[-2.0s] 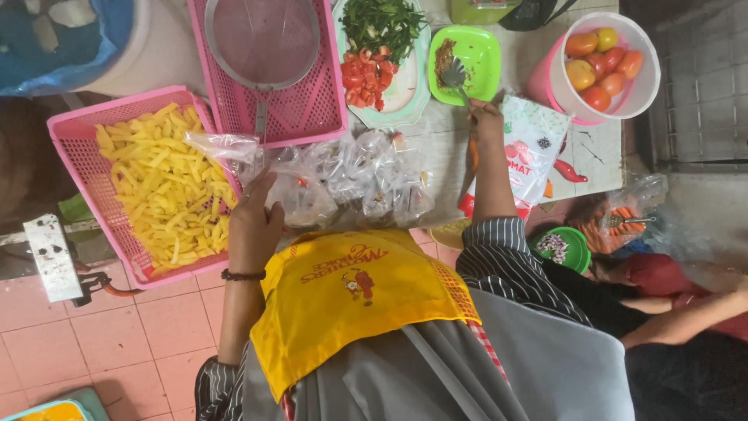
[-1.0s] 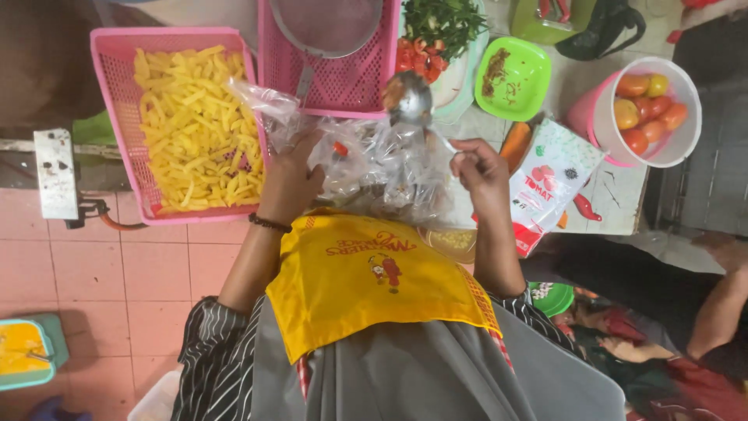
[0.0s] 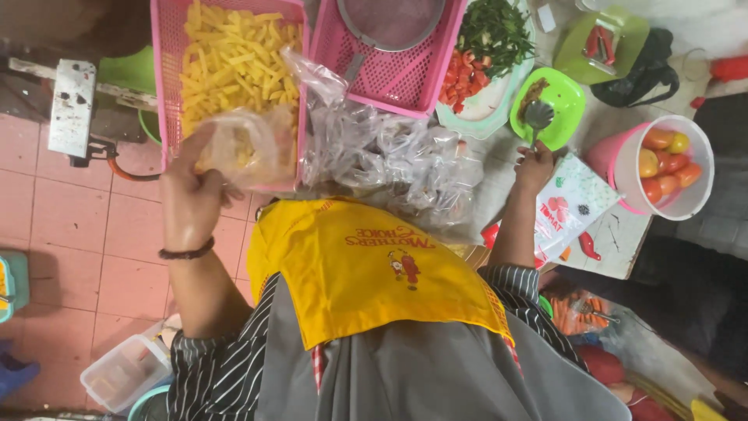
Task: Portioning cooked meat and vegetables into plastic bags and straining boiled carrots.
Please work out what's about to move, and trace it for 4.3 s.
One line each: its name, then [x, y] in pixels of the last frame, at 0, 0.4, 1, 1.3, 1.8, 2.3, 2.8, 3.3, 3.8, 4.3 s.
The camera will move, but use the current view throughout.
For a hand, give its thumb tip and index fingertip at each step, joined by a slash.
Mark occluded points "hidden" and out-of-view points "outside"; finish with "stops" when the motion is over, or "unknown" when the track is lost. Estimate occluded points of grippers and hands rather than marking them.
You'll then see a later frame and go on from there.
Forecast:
metal serving spoon: [536, 126] [523, 125] [540, 113] [570, 101] [349, 135] [336, 173] [351, 179] [346, 178] [329, 175] [244, 179]
small clear plastic bag: [243, 146] [203, 173] [197, 165] [194, 165] [200, 168] [210, 181] [224, 181] [224, 184] [223, 186] [230, 174]
left hand: [209, 180]/[207, 125] [183, 197]/[169, 152] [174, 196]/[172, 145] [166, 186]/[160, 141] [176, 187]/[168, 144] [187, 199]/[184, 156] [203, 201]/[204, 155] [209, 204]/[207, 158] [208, 203]/[204, 161] [216, 198]/[208, 146]
right hand: [533, 151]/[540, 141] [414, 127]/[411, 122] [527, 121]/[534, 131] [555, 142]/[564, 126] [375, 147]/[373, 147] [358, 186]/[357, 181] [372, 206]/[368, 198] [371, 205]/[367, 198] [366, 202]/[361, 194] [325, 225]/[318, 218]

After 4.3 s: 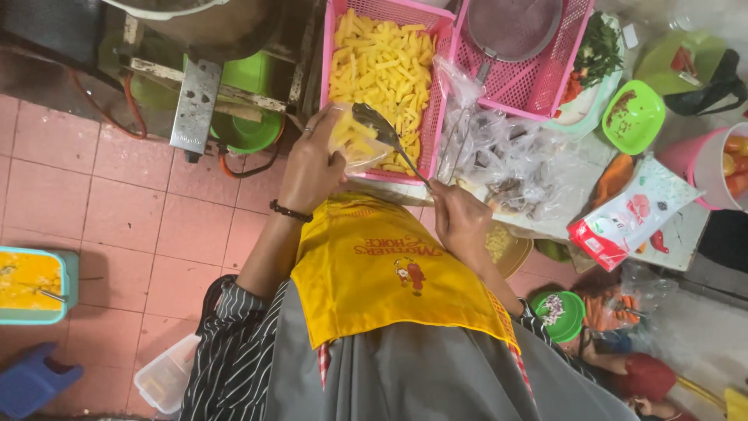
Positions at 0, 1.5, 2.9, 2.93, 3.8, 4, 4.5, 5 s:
metal serving spoon: [389, 138] [417, 142] stops
small clear plastic bag: [356, 140] [158, 154] [186, 91] [187, 90] [183, 133] [176, 136] stops
metal tongs: hidden outside [281, 90] [278, 88] outside outside [278, 1] [281, 10]
left hand: [341, 162]/[341, 113] [139, 185]/[123, 135] [171, 123]/[161, 59] [170, 125]/[162, 62] [164, 166]/[159, 111] [159, 169]/[150, 114] [152, 172]/[142, 121] [156, 173]/[147, 121]
right hand: [436, 192]/[431, 185] outside/[333, 4] [326, 101]/[321, 83] [326, 96]/[320, 81] outside outside outside outside

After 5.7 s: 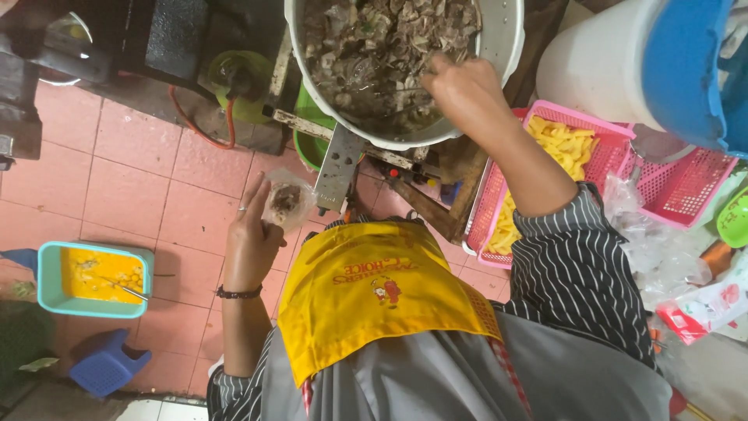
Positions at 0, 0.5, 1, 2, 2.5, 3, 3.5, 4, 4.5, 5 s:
small clear plastic bag: [288, 200] [285, 200] [286, 199] [293, 179] [315, 159] [312, 176] [396, 224] [556, 301] [642, 235] [622, 228]
metal tongs: [403, 82] [428, 82] [466, 53] [490, 58] [357, 172] [415, 85] [441, 114] stops
left hand: [270, 232]/[269, 185] [268, 232]/[267, 188] [268, 232]/[267, 187] [267, 217]/[268, 171] [286, 204]/[294, 149] [288, 219]/[308, 168] [416, 254]/[453, 254] [492, 324]/[511, 321] [534, 335]/[540, 322] [562, 370]/[576, 349]
right hand: [443, 84]/[435, 82] [476, 82]/[470, 69] [511, 66]/[513, 47] [530, 62]/[527, 50] [414, 168]/[406, 153] [423, 115]/[435, 105] [479, 273]/[484, 282] [653, 353]/[639, 368] [720, 281]/[711, 276] [592, 299]/[591, 295]

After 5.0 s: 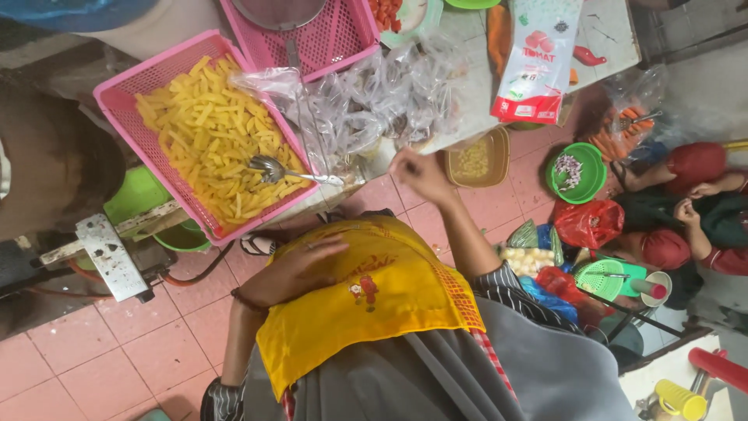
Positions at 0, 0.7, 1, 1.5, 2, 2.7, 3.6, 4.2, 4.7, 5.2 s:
metal serving spoon: [290, 173] [290, 173] [290, 173] [290, 173] [290, 173] [290, 173] [290, 173] [290, 173] [290, 173] [306, 147]
small clear plastic bag: hidden hidden hidden hidden [550, 71] [274, 197] [159, 261] [153, 234] [197, 226] [178, 212]
left hand: [335, 280]/[351, 245] [308, 242]/[293, 212] [304, 233]/[290, 209] [303, 226]/[293, 201] [300, 217]/[289, 189] [282, 192]/[281, 190] [103, 273]/[112, 279] [137, 240]/[128, 228] [180, 219]/[188, 222] [148, 220]/[155, 199]
right hand: [395, 171]/[391, 168] [532, 70]/[527, 70] [530, 74]/[556, 63] [526, 88]/[557, 77] [572, 58]/[592, 34] [277, 182]/[261, 166] [191, 212]/[183, 226] [169, 232]/[143, 205] [214, 227]/[204, 221] [324, 153]/[331, 145]

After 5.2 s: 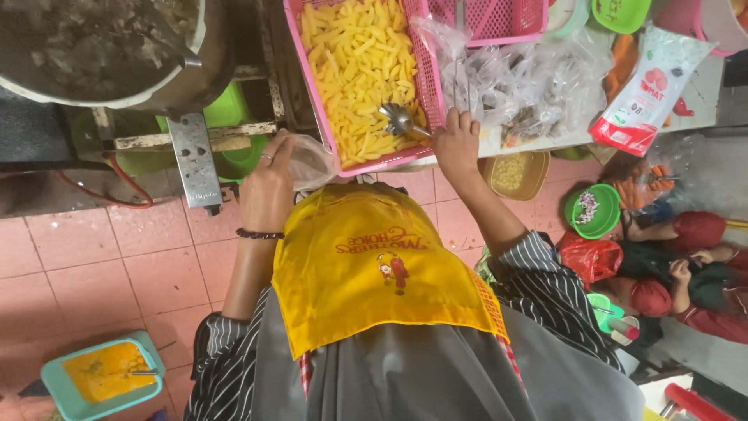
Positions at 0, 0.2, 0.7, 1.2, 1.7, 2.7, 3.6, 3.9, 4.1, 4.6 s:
metal serving spoon: [416, 129] [417, 120] [416, 134] [423, 137] [402, 145] [401, 137] [390, 137] [402, 136] [402, 133] [583, 45]
small clear plastic bag: [307, 163] [306, 159] [306, 162] [311, 160] [333, 152] [310, 147] [333, 139] [331, 133] [334, 134] [317, 125]
left hand: [277, 163]/[289, 143] [277, 168]/[285, 136] [275, 169]/[285, 140] [283, 173]/[293, 141] [307, 159]/[314, 128] [292, 173]/[289, 125] [332, 161]/[330, 110] [322, 157]/[334, 104] [303, 160]/[306, 105] [290, 143]/[288, 100]
right hand: [431, 140]/[441, 134] [443, 130]/[439, 128] [429, 142]/[426, 138] [440, 155]/[437, 154] [440, 168]/[434, 167] [425, 157]/[421, 150] [435, 168]/[431, 159] [453, 165]/[445, 157] [456, 157]/[448, 149] [596, 71]/[596, 66]

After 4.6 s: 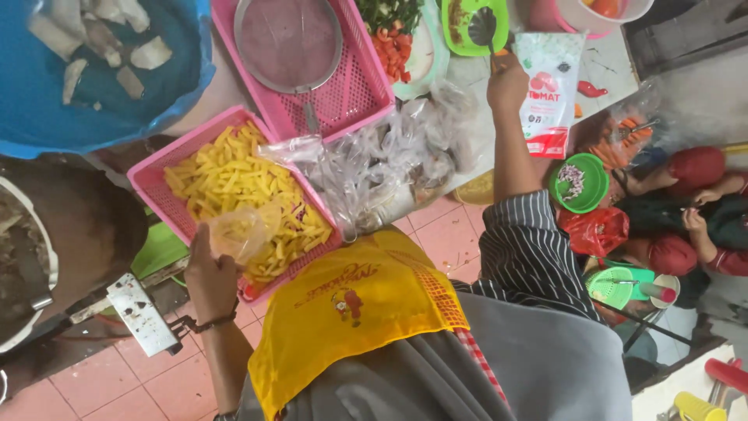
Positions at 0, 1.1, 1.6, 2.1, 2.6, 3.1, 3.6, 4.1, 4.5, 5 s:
metal serving spoon: [487, 40] [463, 45] [443, 53] [386, 103] [424, 84] [421, 86] [431, 60] [465, 43] [400, 74] [400, 74]
metal tongs: [33, 275] [33, 275] [33, 275] [33, 275] [33, 275] [33, 275] [33, 275] [33, 275] [33, 275] outside
small clear plastic bag: [241, 235] [305, 123] [327, 114] [325, 127] [326, 140] [329, 138] [330, 133] [230, 238] [142, 333] [83, 401]
left hand: [220, 263]/[204, 226] [289, 157]/[270, 105] [324, 132]/[309, 87] [314, 152]/[303, 106] [311, 162]/[302, 119] [319, 157]/[310, 116] [312, 152]/[306, 108] [222, 268]/[193, 218] [146, 367]/[109, 336] outside/[48, 403]
right hand: [501, 68]/[499, 63] [477, 63]/[470, 60] [468, 89]/[460, 80] [430, 134]/[414, 121] [446, 100]/[438, 98] [445, 106]/[439, 100] [465, 108]/[453, 89] [456, 73]/[469, 50] [143, 218]/[113, 208] [72, 196]/[79, 185]

